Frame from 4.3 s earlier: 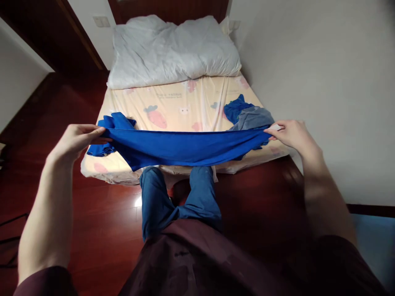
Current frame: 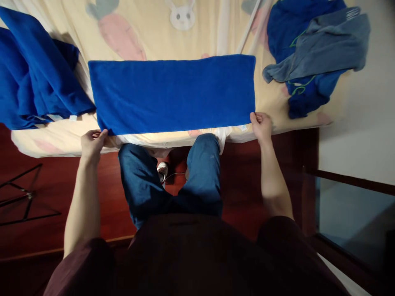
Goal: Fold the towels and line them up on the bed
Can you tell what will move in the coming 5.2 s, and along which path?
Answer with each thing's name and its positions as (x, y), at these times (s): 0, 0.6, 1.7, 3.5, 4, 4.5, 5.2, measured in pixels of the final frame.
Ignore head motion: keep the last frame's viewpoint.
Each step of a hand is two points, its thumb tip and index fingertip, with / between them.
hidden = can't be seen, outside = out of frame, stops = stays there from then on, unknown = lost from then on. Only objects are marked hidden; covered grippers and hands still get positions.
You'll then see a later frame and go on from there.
blue rectangular towel: (174, 95) (174, 95) (173, 95) (188, 100) (175, 100) stops
left hand: (107, 131)/(103, 133) (97, 134)/(90, 131) (118, 110)/(113, 103) (94, 61)/(89, 65) (121, 83)/(113, 70) (115, 135)/(100, 125) (143, 174)/(129, 162)
right hand: (251, 112)/(251, 116) (253, 114)/(259, 112) (240, 103)/(247, 92) unknown

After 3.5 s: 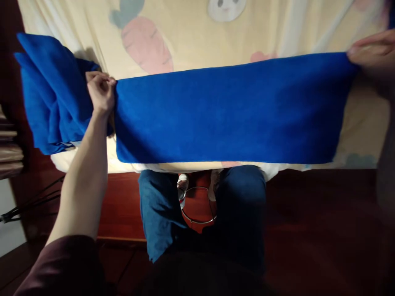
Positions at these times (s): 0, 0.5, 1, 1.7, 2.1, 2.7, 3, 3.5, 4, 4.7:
blue rectangular towel: (222, 113) (208, 122) stops
left hand: (117, 77)/(112, 82) (144, 104)/(135, 87) (135, 164)/(122, 149) (164, 211)/(149, 197) (164, 211)/(149, 196) (195, 88)/(194, 81) (209, 71)/(207, 73) (211, 75)/(206, 75) (212, 54)/(205, 65) (210, 46)/(206, 59)

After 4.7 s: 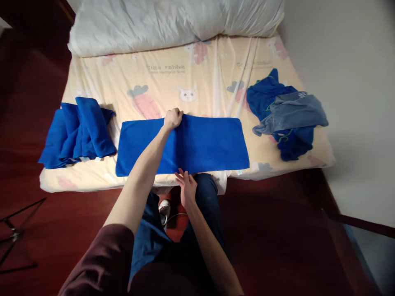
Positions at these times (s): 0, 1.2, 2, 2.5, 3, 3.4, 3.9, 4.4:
blue rectangular towel: (182, 144) (121, 275) (146, 106) (170, 149) (174, 149) (174, 150) (175, 146) (177, 146)

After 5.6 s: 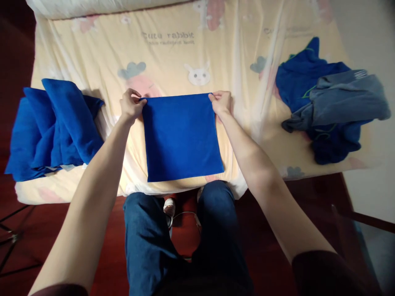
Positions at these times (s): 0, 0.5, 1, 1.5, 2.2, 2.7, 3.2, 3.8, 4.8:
blue rectangular towel: (183, 136) (182, 133) (182, 133) (182, 133) (182, 133) (182, 133) (182, 133) (184, 141) (184, 144)
left hand: (150, 98)/(143, 95) (178, 111)/(173, 100) (179, 134)/(173, 120) (172, 162)/(165, 145) (170, 175)/(163, 157) (152, 182)/(154, 166) (147, 177)/(156, 167) (146, 184)/(150, 175) (148, 179)/(150, 176)
right hand: (207, 90)/(207, 95) (185, 112)/(187, 99) (180, 133)/(180, 117) (194, 152)/(196, 136) (193, 167)/(195, 149) (220, 175)/(218, 159) (224, 169)/(212, 162) unknown

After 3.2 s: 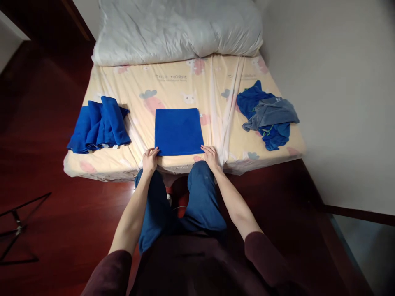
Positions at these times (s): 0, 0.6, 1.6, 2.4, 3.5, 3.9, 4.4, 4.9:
blue rectangular towel: (179, 132) (180, 137) (180, 138) (180, 138) (180, 138) (179, 138) (180, 138) (180, 142)
left hand: (155, 157)/(161, 151) (155, 159)/(157, 155) (156, 155)/(157, 156) (157, 156)/(156, 155) (165, 163)/(166, 154) (164, 162)/(165, 151) (157, 161)/(163, 152) (156, 159)/(157, 155)

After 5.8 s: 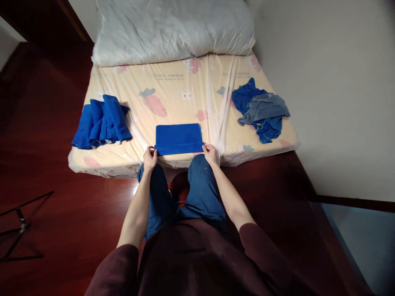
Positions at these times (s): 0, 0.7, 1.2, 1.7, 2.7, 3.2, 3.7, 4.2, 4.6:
left hand: (156, 150)/(155, 148) (169, 157)/(169, 146) (160, 155)/(163, 144) (157, 155)/(161, 146) (157, 149)/(155, 148) (169, 156)/(169, 145) (165, 156)/(164, 144) (157, 151)/(156, 143) (155, 147)/(152, 144)
right hand: (203, 144)/(203, 146) (194, 153)/(190, 145) (199, 151)/(195, 141) (202, 150)/(197, 143) (199, 144)/(202, 142) (190, 151)/(186, 144) (196, 151)/(192, 141) (200, 146)/(199, 138) (199, 142)/(202, 139)

